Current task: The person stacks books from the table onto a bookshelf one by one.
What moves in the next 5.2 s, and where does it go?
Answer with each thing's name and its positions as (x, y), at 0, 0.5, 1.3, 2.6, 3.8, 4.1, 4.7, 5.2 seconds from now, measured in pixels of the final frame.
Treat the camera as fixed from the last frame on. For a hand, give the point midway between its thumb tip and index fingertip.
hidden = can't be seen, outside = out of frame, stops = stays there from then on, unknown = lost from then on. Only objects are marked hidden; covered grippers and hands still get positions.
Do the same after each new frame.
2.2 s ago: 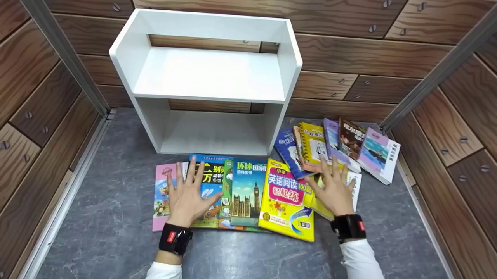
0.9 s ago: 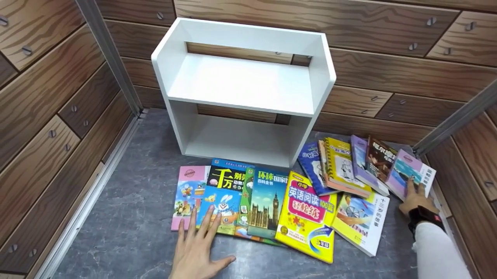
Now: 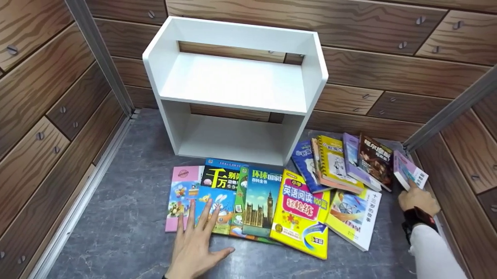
pink and white book with blue sea picture: (410, 171) (419, 159) (332, 179) (258, 180) (275, 177) (273, 176) (266, 156) (260, 128)
left hand: (235, 226) (241, 199) (260, 184) (247, 174) (248, 178) (246, 173) (244, 163) (236, 137)
right hand: (411, 188) (435, 186) (355, 205) (300, 211) (320, 187) (318, 184) (303, 173) (298, 146)

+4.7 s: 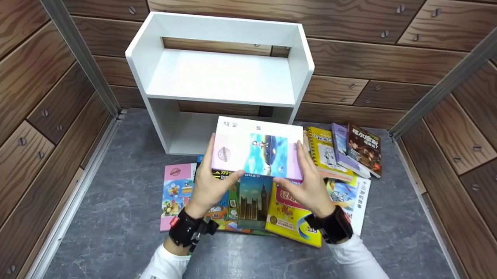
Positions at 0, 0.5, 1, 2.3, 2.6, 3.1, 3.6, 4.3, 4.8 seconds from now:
pink and white book with blue sea picture: (257, 149) (249, 121) (239, 104) (240, 83) stops
left hand: (235, 157) (226, 131) (219, 115) (214, 101) (213, 98) (213, 99) (213, 97) (213, 99) (215, 123)
right hand: (294, 164) (287, 138) (275, 118) (278, 102) (278, 101) (279, 100) (280, 100) (283, 101) (290, 117)

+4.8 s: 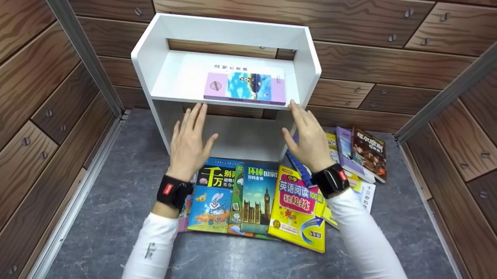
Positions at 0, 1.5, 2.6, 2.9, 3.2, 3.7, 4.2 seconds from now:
dark brown illustrated book: (369, 153) (369, 153) (361, 157) (362, 159) (363, 162) (361, 154) (344, 170)
left hand: (220, 124) (248, 210) stops
right hand: (295, 120) (350, 161) (356, 167) (359, 172) (362, 173) (380, 172) (371, 184)

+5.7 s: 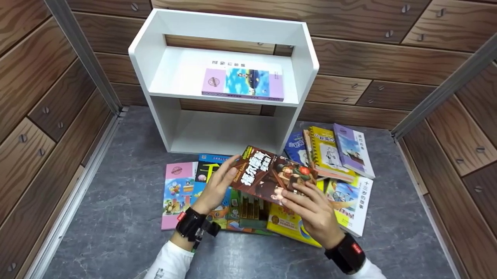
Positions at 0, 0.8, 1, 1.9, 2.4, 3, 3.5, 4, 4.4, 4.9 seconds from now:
dark brown illustrated book: (273, 177) (263, 165) (258, 160) (247, 161) (241, 156) (237, 152) (235, 144) (235, 139) stops
left hand: (246, 164) (238, 159) (234, 157) (229, 160) (227, 158) (226, 160) (226, 154) (223, 151) stops
right hand: (296, 203) (298, 188) (310, 171) (287, 169) (267, 166) (261, 162) (258, 157) (261, 156) stops

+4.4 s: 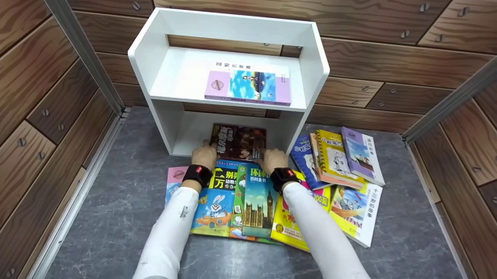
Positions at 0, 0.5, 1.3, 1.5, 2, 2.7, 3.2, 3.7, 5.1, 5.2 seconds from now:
left hand: (226, 155) (225, 156) (223, 159) (223, 159) (225, 150) (229, 154) (239, 177) (249, 204) (246, 208) (247, 208)
right hand: (266, 162) (268, 162) (270, 161) (269, 160) (267, 156) (277, 165) (344, 166) (381, 174) (392, 163) (393, 161)

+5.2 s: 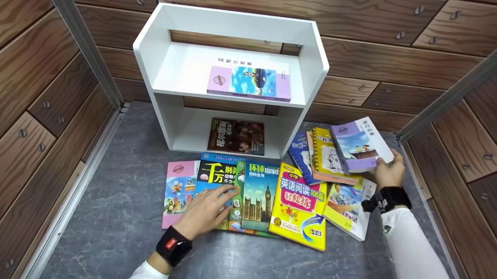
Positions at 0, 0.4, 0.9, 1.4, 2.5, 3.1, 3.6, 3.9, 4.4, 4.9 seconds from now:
lavender and white book: (362, 145) (355, 146) (345, 163) (316, 179) (268, 183) (259, 161) (255, 154) (253, 142) (254, 103) (248, 91)
left hand: (246, 201) (246, 201) (248, 200) (258, 186) (244, 160) (228, 150) (225, 149) (222, 141) (228, 116) (225, 101)
right hand: (387, 158) (386, 158) (380, 169) (356, 181) (306, 175) (315, 166) (295, 165) (295, 158) (298, 121) (291, 107)

